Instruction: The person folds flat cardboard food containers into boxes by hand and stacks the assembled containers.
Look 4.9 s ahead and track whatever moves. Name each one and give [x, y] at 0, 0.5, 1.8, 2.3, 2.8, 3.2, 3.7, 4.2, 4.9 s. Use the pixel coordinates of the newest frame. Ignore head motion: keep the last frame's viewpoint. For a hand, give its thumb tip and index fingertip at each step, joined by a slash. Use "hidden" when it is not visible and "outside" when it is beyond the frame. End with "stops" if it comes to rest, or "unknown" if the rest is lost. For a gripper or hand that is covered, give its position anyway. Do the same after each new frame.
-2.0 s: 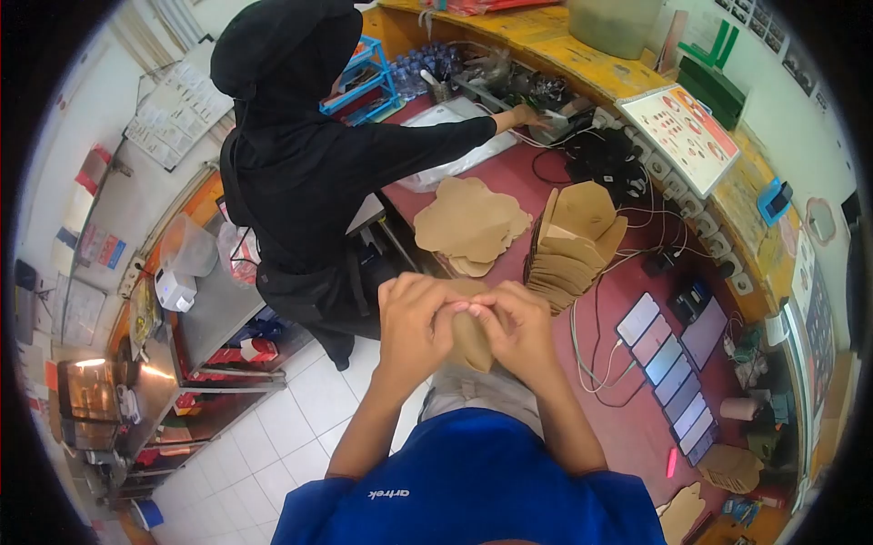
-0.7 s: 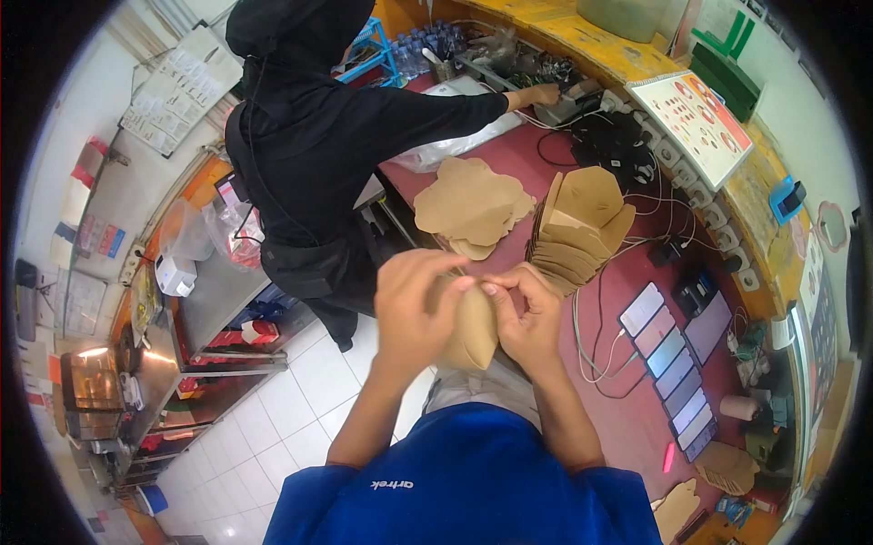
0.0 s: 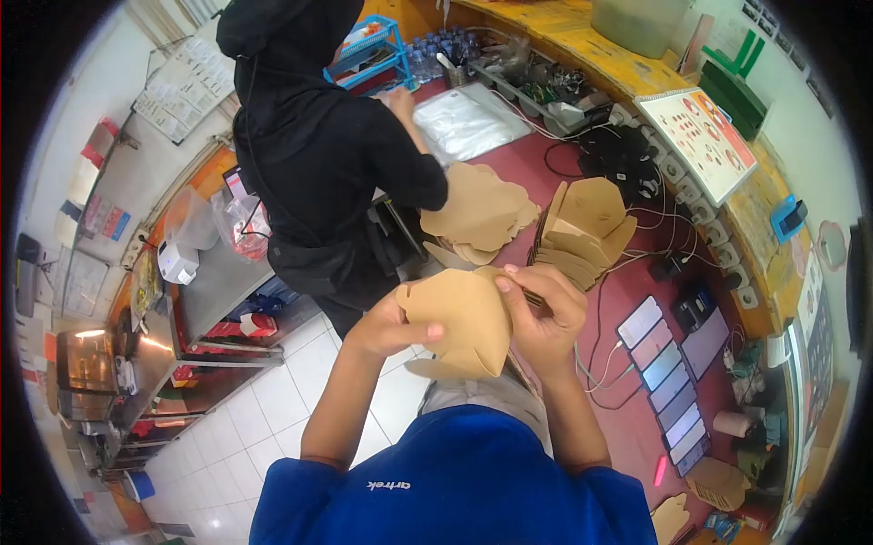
brown cardboard food box: [460, 323] [452, 324] [444, 325] [454, 324] [453, 317] [440, 290] [472, 314] [467, 326] [471, 330]
left hand: [437, 330]/[460, 291] [445, 321]/[457, 284] [447, 311]/[459, 290] [464, 316]/[476, 300] [462, 311]/[471, 299] [474, 353]/[482, 342] [471, 394]/[487, 389] [446, 398]/[466, 399] [467, 338]/[469, 329]
right hand: [501, 281]/[506, 272] [513, 304]/[496, 297] [492, 324]/[481, 307] [487, 306]/[486, 294] [481, 305]/[490, 297] [496, 340]/[496, 316] [522, 313]/[515, 280] [520, 327]/[517, 307] [495, 319]/[497, 310]

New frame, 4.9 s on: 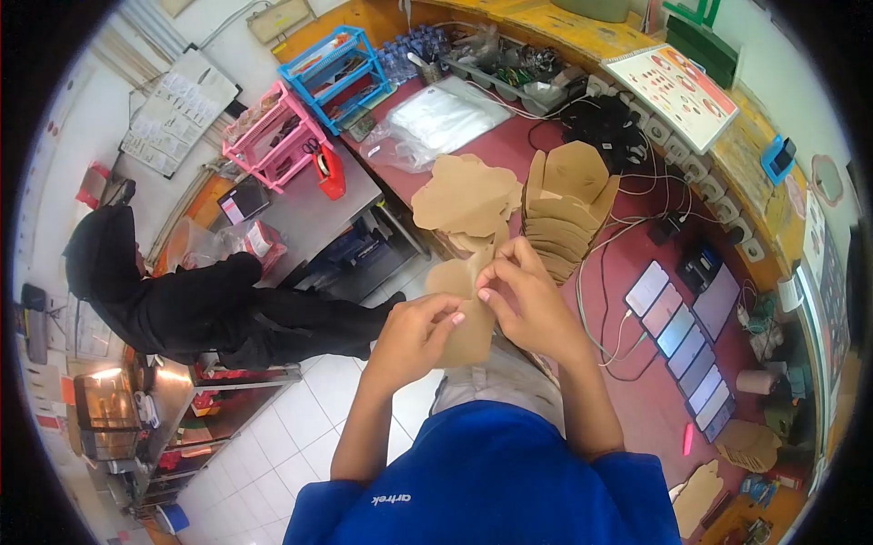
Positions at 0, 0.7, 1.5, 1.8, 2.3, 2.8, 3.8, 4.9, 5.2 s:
brown cardboard food box: [464, 308] [463, 313] [471, 349] [475, 348] [475, 344] [476, 326] [458, 264] [454, 241] [457, 243]
left hand: [461, 317]/[463, 308] [447, 300]/[449, 290] [463, 305]/[462, 298] [470, 314]/[468, 313] [465, 311]/[463, 308] [462, 289]/[460, 282] [439, 279]/[445, 253] [447, 276]/[455, 247] [452, 276]/[462, 251]
right hand: [487, 294]/[487, 285] [460, 311]/[463, 286] [472, 311]/[472, 305] [481, 318]/[480, 309] [493, 305]/[493, 305] [487, 283]/[487, 279] [485, 330]/[478, 319] [497, 287]/[507, 286] [499, 286]/[505, 281]

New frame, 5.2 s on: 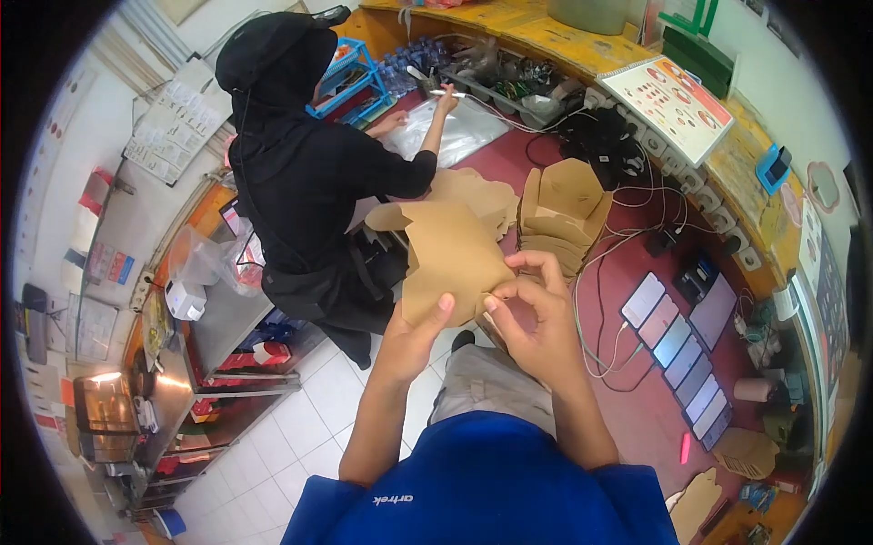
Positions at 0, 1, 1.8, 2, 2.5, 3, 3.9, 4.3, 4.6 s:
brown cardboard food box: [452, 262] [445, 282] [436, 305] [434, 293] [446, 316] [442, 334] [435, 317] [453, 324] [459, 306]
left hand: [447, 294]/[457, 269] [450, 307]/[458, 282] [443, 304]/[449, 289] [450, 308]/[446, 282] [438, 361]/[437, 348] [430, 369]/[434, 342] [448, 342]/[440, 323] [440, 317]/[445, 309] [443, 303]/[447, 294]
right hand: [492, 303]/[498, 299] [497, 309]/[500, 296] [477, 306]/[481, 278] [476, 310]/[482, 281] [493, 327]/[493, 297] [481, 310]/[470, 274] [464, 328]/[469, 309] [463, 319]/[469, 285] [464, 306]/[469, 278]

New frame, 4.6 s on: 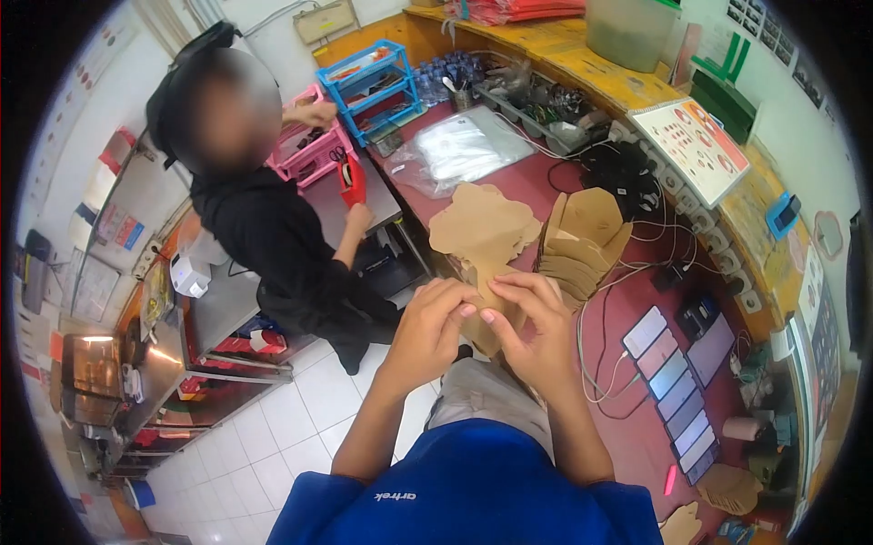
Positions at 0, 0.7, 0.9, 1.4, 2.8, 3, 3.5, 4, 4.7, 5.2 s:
brown cardboard food box: [484, 313] [480, 335] [475, 328] [469, 322] [451, 320] [449, 320] [443, 317] [451, 316] [446, 308] [429, 274]
left hand: [468, 309]/[473, 301] [481, 299]/[481, 288] [471, 292]/[468, 290] [464, 279]/[463, 274] [448, 311]/[461, 289] [449, 309]/[461, 288] [449, 302]/[459, 286] [455, 302]/[463, 290] [451, 298]/[456, 286] [457, 274]/[460, 259]
right hand: [489, 313]/[497, 287] [493, 301]/[491, 294] [487, 300]/[488, 292] [487, 290]/[486, 281] [489, 307]/[473, 292] [491, 305]/[475, 293] [486, 315]/[467, 305] [480, 291]/[474, 279] [467, 293]/[468, 287] [466, 308]/[473, 255]

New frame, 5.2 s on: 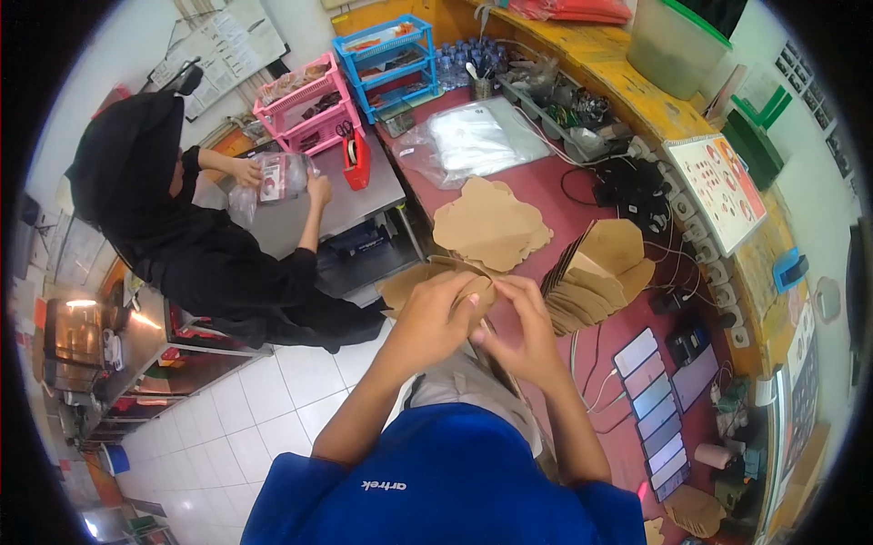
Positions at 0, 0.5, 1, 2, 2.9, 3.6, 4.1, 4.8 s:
brown cardboard food box: [447, 292] [509, 290] [589, 272] [643, 245] [650, 259] [640, 269] [639, 269] [635, 287]
stack of nested cardboard boxes: [597, 275] [597, 275] [597, 275] [597, 275] [616, 302] [602, 303] [598, 298] [598, 292]
left hand: [479, 298]/[482, 280] [425, 361]/[409, 220] [534, 337]/[564, 180] [603, 272]/[617, 201] [616, 294]/[628, 201] [615, 301]/[609, 217] [606, 315]/[604, 244] [583, 339]/[592, 258]
right hand: [480, 330]/[496, 277] [497, 338]/[562, 244] [572, 356]/[636, 251] [639, 290]/[672, 237] [644, 309]/[669, 245] [645, 323]/[658, 250] [644, 324]/[657, 245] [649, 338]/[657, 255]

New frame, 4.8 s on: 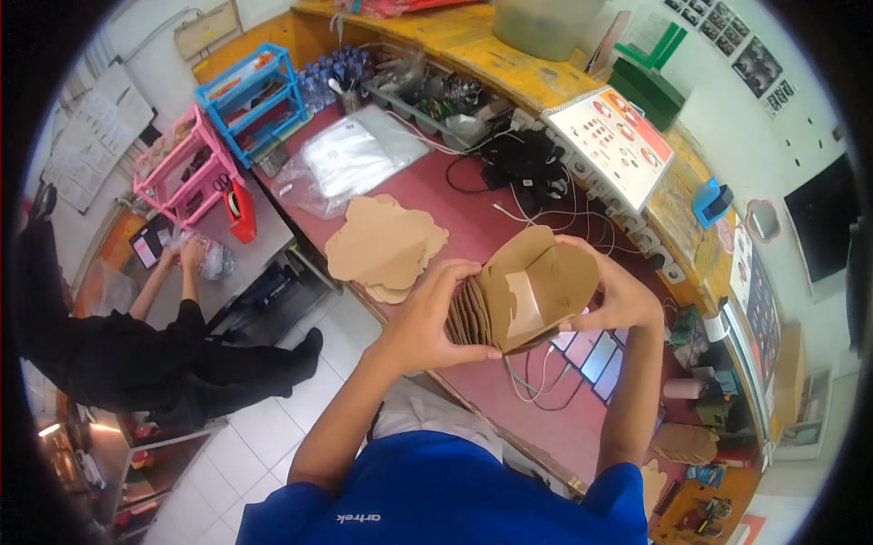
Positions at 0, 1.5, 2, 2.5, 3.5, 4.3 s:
brown cardboard food box: [536, 286] [512, 280] [509, 285] [503, 282] stops
left hand: [492, 355]/[479, 269] [483, 307]/[464, 225] [495, 278]/[481, 225] [494, 348]/[460, 258] [483, 341]/[459, 256] [480, 341]/[464, 258]
right hand: [566, 333]/[554, 242] [545, 328]/[536, 236] [525, 238]/[518, 219] [516, 358]/[506, 308] [491, 324]/[485, 287] [504, 328]/[479, 293]

